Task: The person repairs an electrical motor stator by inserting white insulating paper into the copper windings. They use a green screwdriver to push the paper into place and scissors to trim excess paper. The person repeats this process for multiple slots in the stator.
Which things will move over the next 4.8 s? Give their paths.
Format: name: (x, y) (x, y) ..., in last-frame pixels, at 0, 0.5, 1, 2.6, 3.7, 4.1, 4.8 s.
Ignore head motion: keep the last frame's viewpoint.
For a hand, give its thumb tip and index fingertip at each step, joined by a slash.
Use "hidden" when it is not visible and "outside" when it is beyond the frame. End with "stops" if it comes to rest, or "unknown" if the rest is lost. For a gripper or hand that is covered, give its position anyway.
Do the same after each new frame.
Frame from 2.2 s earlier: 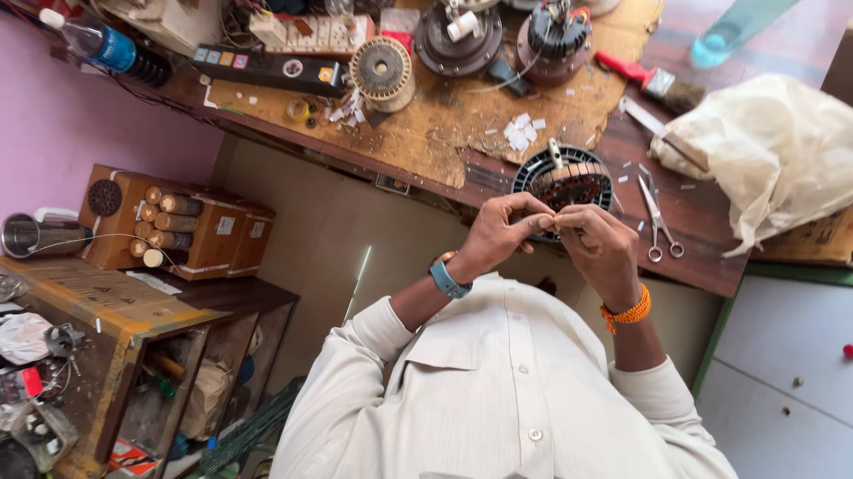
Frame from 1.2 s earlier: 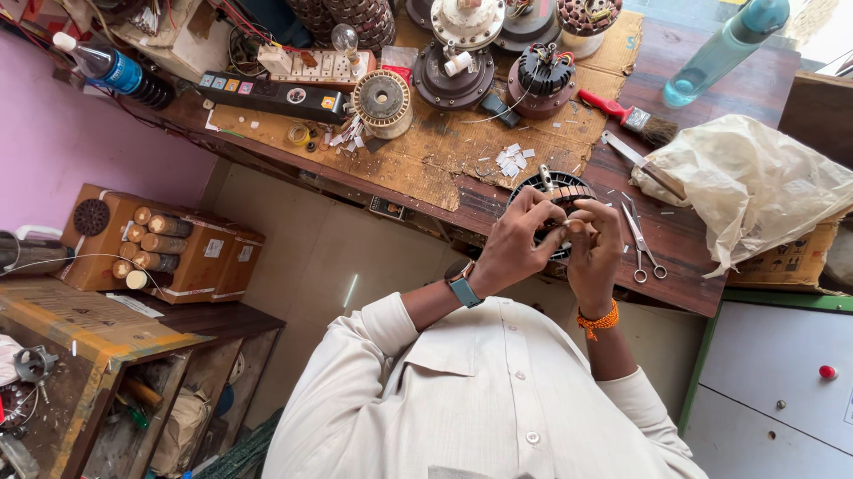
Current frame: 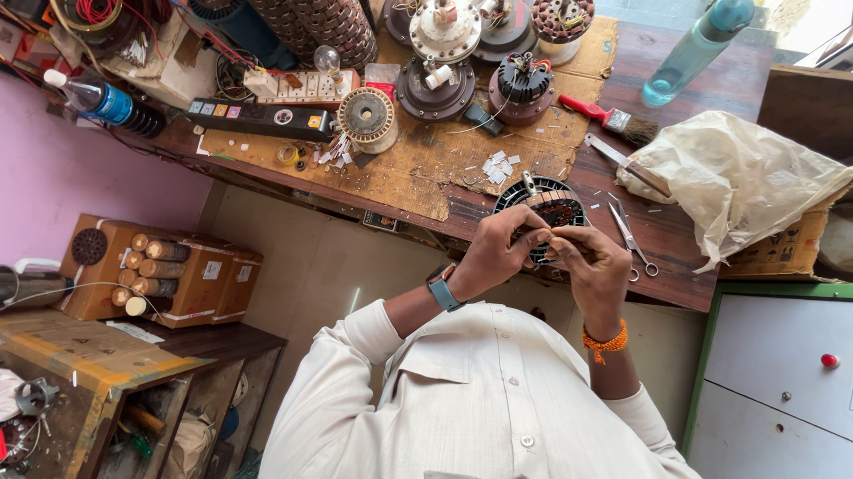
copper-wound motor stator: (554, 209) (554, 209) (554, 209) (556, 231) (562, 231) (562, 233) (576, 227)
white insulating paper piece: (550, 236) (554, 240) (549, 264) (567, 227) (559, 221) hidden hidden
left hand: (545, 231)/(541, 229) (548, 239)/(550, 230) (542, 272)/(548, 259) (549, 235)/(546, 225) (557, 228)/(555, 226) (559, 232)/(554, 228) (581, 226)/(580, 225)
right hand: (556, 237)/(555, 228) (550, 244)/(558, 236) (559, 263)/(556, 262) (573, 222)/(571, 224) (573, 220)/(568, 222) (568, 216)/(568, 215) (581, 221)/(571, 220)

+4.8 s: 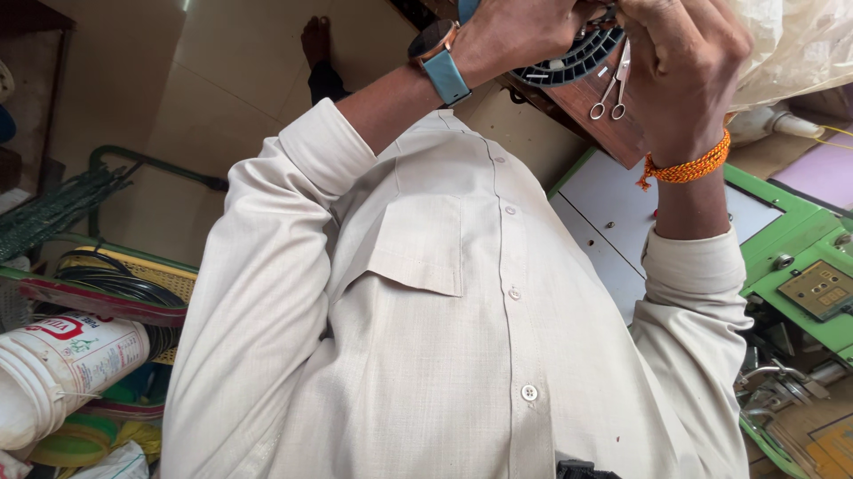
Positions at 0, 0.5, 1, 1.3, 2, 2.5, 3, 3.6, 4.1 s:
copper-wound motor stator: (600, 13) outside outside outside outside outside outside (490, 21) (445, 30)
white insulating paper piece: hidden hidden (618, 9) (607, 6) (588, 7) outside outside (493, 42) (445, 49)
left hand: (594, 8)/(591, 5) (621, 7)/outside (599, 15)/outside (586, 11)/outside (566, 21)/outside (559, 10)/outside (533, 20)/outside (480, 49)/outside (439, 53)/(430, 5)
right hand: (635, 18)/(628, 11) (645, 26)/(642, 1) (621, 30)/(620, 10) (615, 36)/(612, 9) (596, 31)/(594, 4) (594, 23)/outside (568, 4)/outside (500, 51)/(529, 10) (449, 54)/(476, 12)

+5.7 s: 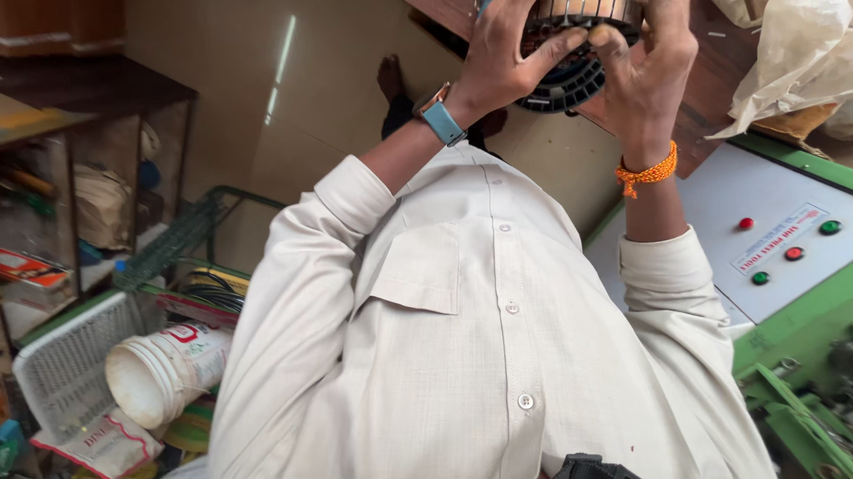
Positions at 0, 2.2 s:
right hand: (587, 33)/outside outside

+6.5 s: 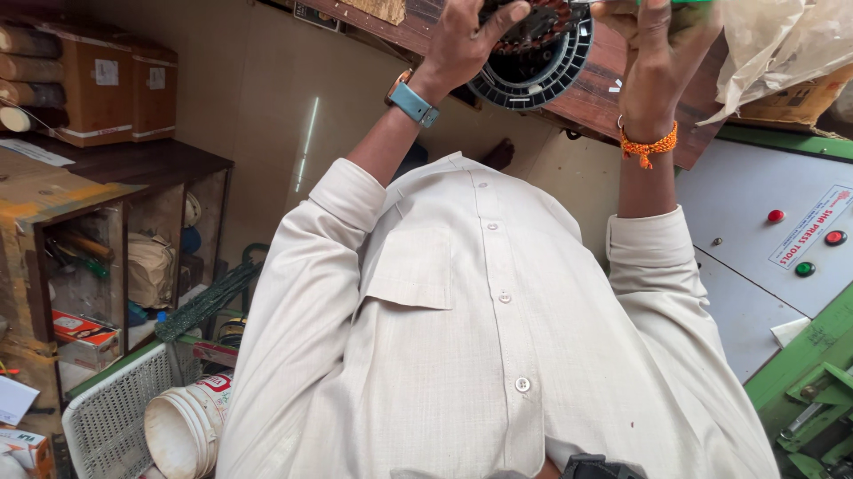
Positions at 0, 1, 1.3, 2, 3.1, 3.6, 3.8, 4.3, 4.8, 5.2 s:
copper-wound motor stator: (536, 24) (548, 38) (566, 34) (581, 42) (557, 45) stops
steel scissors: hidden hidden hidden (648, 67) (648, 67) (648, 67) (648, 67) (652, 89) (648, 112) (680, 133)
green screwdriver: (666, 3) (677, 26) (683, 38) (659, 78) outside stops
left hand: (529, 14)/outside (545, 61)/(547, 6) (556, 69)/(563, 15) (576, 75)/(583, 32) unknown
right hand: outside (642, 20)/(644, 5) (639, 40)/(641, 19) (609, 53)/(624, 42) (631, 57)/(631, 62) (665, 100)/(650, 102) (690, 113)/(674, 115) (628, 126)/(647, 114) (602, 140)/(639, 115) (618, 145)/(625, 128)

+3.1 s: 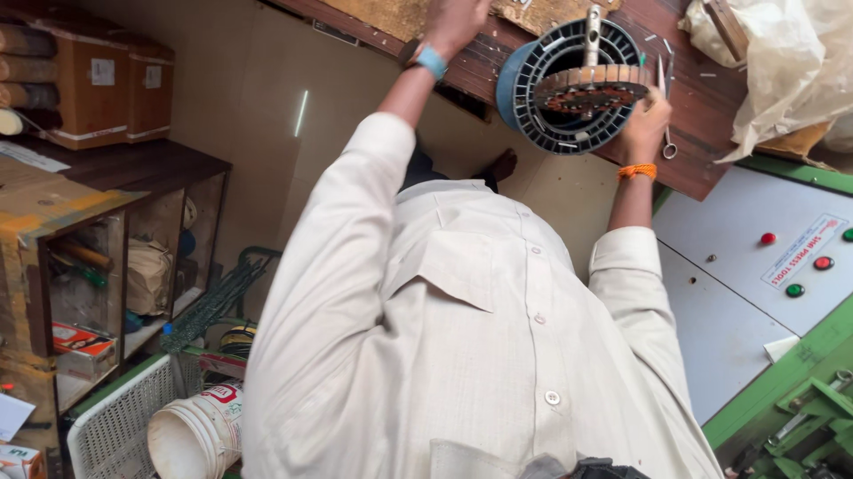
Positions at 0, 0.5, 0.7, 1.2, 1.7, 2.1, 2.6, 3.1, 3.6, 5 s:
steel scissors: (664, 104) (664, 104) (664, 104) (669, 124) (661, 141) (695, 167) (654, 161) (629, 145) (763, 161) (657, 163)
white insulating paper piece: hidden hidden hidden hidden outside outside (605, 45) (593, 48) (611, 91) (607, 93)
right hand: (639, 83)/(638, 87) (671, 125)/(656, 125) (692, 137)/(676, 137) (634, 147)/(653, 136) (608, 157)/(643, 135) (626, 166)/(632, 149) (574, 199)/(551, 152) (561, 184)/(555, 160) (661, 145)/(656, 105) (577, 191)/(564, 151)

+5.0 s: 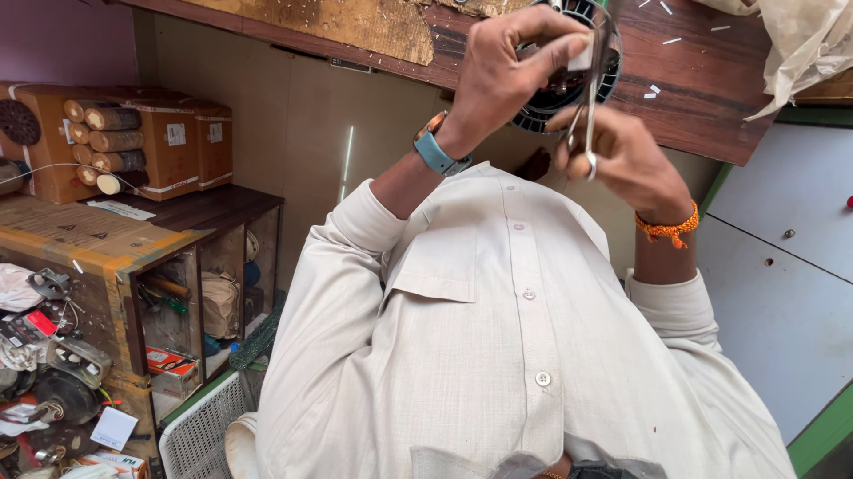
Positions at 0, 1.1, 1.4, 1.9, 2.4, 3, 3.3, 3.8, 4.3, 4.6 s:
steel scissors: (592, 100) (590, 110) (612, 91) (580, 104) (586, 104) (589, 105) (588, 103) (666, 63) (659, 59) (659, 59)
white insulating paper piece: (580, 55) (564, 37) (573, 0) (571, 29) (574, 34) (577, 37) (578, 35) (564, 21) (558, 84) (580, 82)
left hand: (576, 43)/(581, 33) (557, 18)/(563, 13) (548, 12)/(566, 0) (559, 22)/(570, 7) (563, 28)/(574, 15) (568, 29)/(577, 18) (569, 25)/(577, 17) (543, 17)/outside (547, 78)/(555, 72) (566, 82)/(570, 78)
right hand: (567, 160)/(555, 124) (573, 179)/(573, 165) (574, 165)/(569, 134) (554, 179)/(549, 148) (559, 182)/(553, 148) (560, 182)/(555, 152) (558, 180)/(558, 150) (628, 110)/(629, 99) (649, 68)/(659, 47) (587, 93)/(590, 64)

